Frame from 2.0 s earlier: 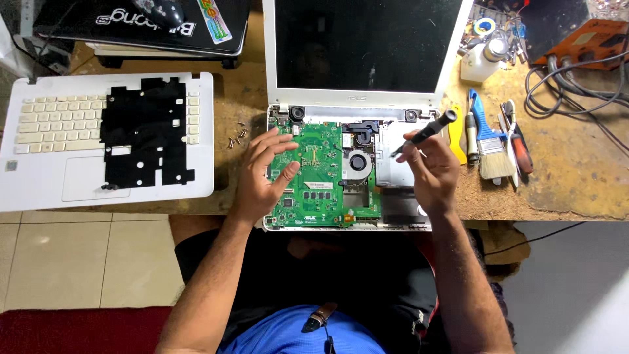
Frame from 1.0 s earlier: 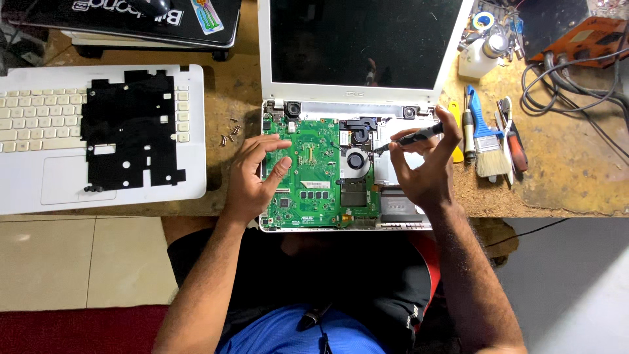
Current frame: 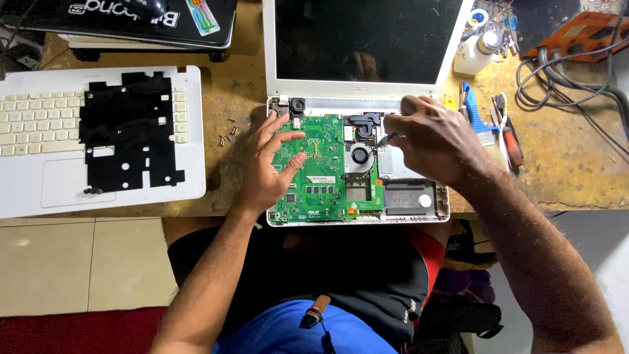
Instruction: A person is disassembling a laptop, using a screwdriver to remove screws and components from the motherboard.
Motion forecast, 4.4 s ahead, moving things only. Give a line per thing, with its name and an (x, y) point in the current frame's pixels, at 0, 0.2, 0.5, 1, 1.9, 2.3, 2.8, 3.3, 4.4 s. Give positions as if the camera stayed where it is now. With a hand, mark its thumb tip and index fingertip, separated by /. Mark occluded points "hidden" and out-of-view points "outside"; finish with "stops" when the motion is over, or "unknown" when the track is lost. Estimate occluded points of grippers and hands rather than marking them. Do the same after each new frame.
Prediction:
black and silver precision screwdriver: (391, 138) (391, 137) (394, 139) (400, 132) (420, 127) (484, 124) (450, 155) (449, 155) (447, 159)
left hand: (305, 154)/(304, 138) (297, 152)/(297, 137) (292, 149)/(294, 137) (294, 148)/(294, 138) (365, 156)/(363, 139) (342, 159)/(334, 155) (305, 169)/(294, 171) (307, 168)/(297, 170) (379, 176)/(364, 175)
right hand: (391, 135)/(399, 142) (398, 131)/(402, 131) (406, 125)/(402, 127) (405, 130)/(399, 125) (422, 132)/(420, 127) (490, 114)/(486, 107) (416, 161)/(449, 153) (441, 156)/(450, 151) (435, 151)/(443, 156)

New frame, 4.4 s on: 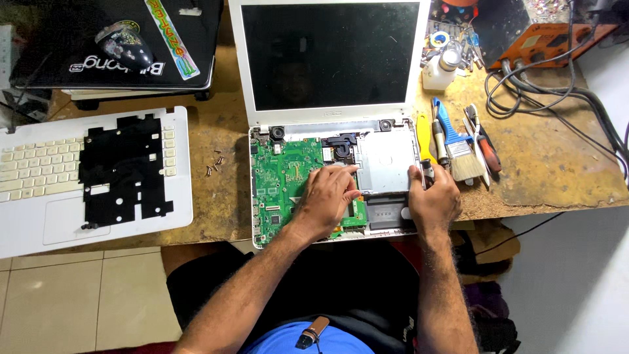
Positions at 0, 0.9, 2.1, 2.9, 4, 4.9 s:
black and silver precision screwdriver: (428, 172) (431, 171) (433, 168) (384, 174) (342, 181) (339, 185)
left hand: (361, 194)/(348, 194) (362, 194)/(351, 192) (221, 161)/(224, 161) (255, 151)/(252, 138) (325, 186)/(331, 182) (325, 185)/(330, 182)
right hand: (415, 165)/(425, 169) (419, 167)/(430, 170) (413, 169)/(434, 165) (372, 173)/(380, 159) (334, 183)/(329, 169) (336, 187)/(334, 180)

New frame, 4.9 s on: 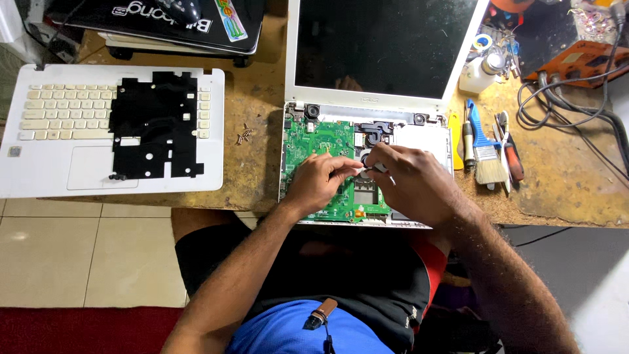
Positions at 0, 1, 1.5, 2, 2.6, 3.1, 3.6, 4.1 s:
black and silver precision screwdriver: (376, 169) (368, 168) (364, 167) (368, 170) (376, 166) (383, 157) (404, 136) (403, 132)
left hand: (356, 168)/(360, 166) (351, 168)/(357, 165) (341, 165)/(351, 155) (343, 176)/(349, 174) (348, 185)/(350, 180) (349, 180)/(350, 178) (277, 108)/(271, 111) (249, 114)/(251, 112)
right hand: (373, 170)/(372, 164) (369, 169)/(370, 172) (367, 166)/(358, 151) (374, 168)/(359, 153) (373, 175)/(366, 152) (386, 160)/(376, 157) (395, 131)/(398, 133) (390, 132)/(396, 133)

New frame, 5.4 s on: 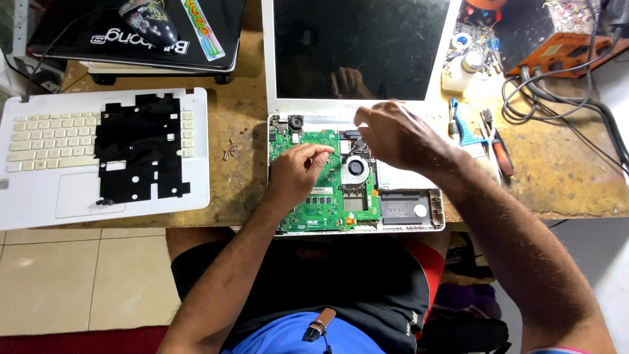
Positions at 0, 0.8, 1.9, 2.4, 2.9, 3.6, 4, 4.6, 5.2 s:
black and silver precision screwdriver: (361, 144) (366, 139) (368, 141) (392, 136) (382, 144) hidden hidden (381, 136) (380, 134)
left hand: (327, 151)/(332, 152) (328, 153)/(333, 151) (337, 158)/(336, 154) (336, 157)/(323, 162) (339, 161)/(332, 161) (338, 158)/(332, 159) (323, 150)/(324, 156) (240, 125)/(240, 122) (292, 128)/(290, 129)
right hand: (359, 125)/(362, 133) (371, 137)/(363, 134) (369, 149)/(368, 144) (384, 136)/(390, 141) (374, 147)/(379, 154) (382, 152)/(383, 156) (370, 142)/(378, 145) (369, 142)/(372, 131) (369, 143)/(370, 128)

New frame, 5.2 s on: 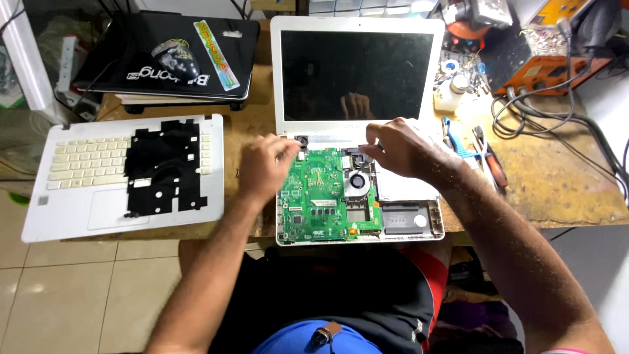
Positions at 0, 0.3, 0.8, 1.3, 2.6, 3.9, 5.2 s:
black and silver precision screwdriver: (375, 150) (375, 150) (376, 148) (381, 132) (364, 158) (385, 149) hidden
small white wireless card: (346, 161) (346, 161) (346, 161) (346, 161) (346, 161) (278, 133) (246, 137)
left hand: (297, 148)/(295, 148) (344, 161)/(343, 160) (343, 162)/(349, 159) (338, 163)/(337, 163) (304, 136)/(305, 136) (298, 127)/(301, 121) (295, 155)/(296, 148)
right hand: (366, 159)/(367, 145) (373, 151)/(364, 145) (370, 154)/(367, 152) (373, 145)/(371, 129) (357, 169)/(354, 156) (367, 160)/(363, 155) (306, 160)/(302, 151)

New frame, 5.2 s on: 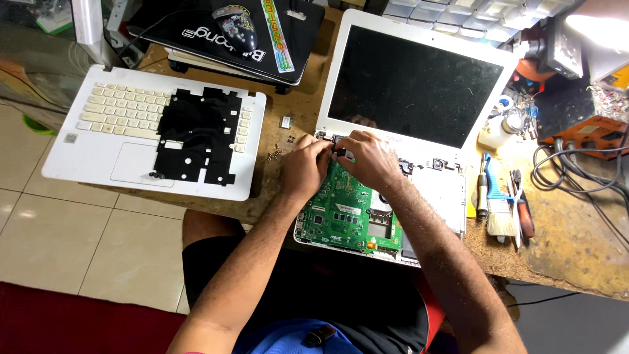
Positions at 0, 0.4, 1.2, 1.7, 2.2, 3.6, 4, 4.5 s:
black and silver precision screwdriver: hidden hidden (372, 133) (368, 131) (354, 140) (360, 132) (357, 137) (361, 134)
left hand: (330, 153)/(332, 146) (331, 156)/(333, 149) (333, 149)/(336, 146) (330, 160)/(333, 155) (325, 146)/(336, 132) stops
right hand: (340, 161)/(338, 150) (339, 152)/(340, 145) (367, 123)/(368, 134) (365, 125)/(366, 132) (362, 127)/(369, 133) (367, 132)/(356, 125) (364, 135)/(362, 126) (364, 133)/(365, 130)

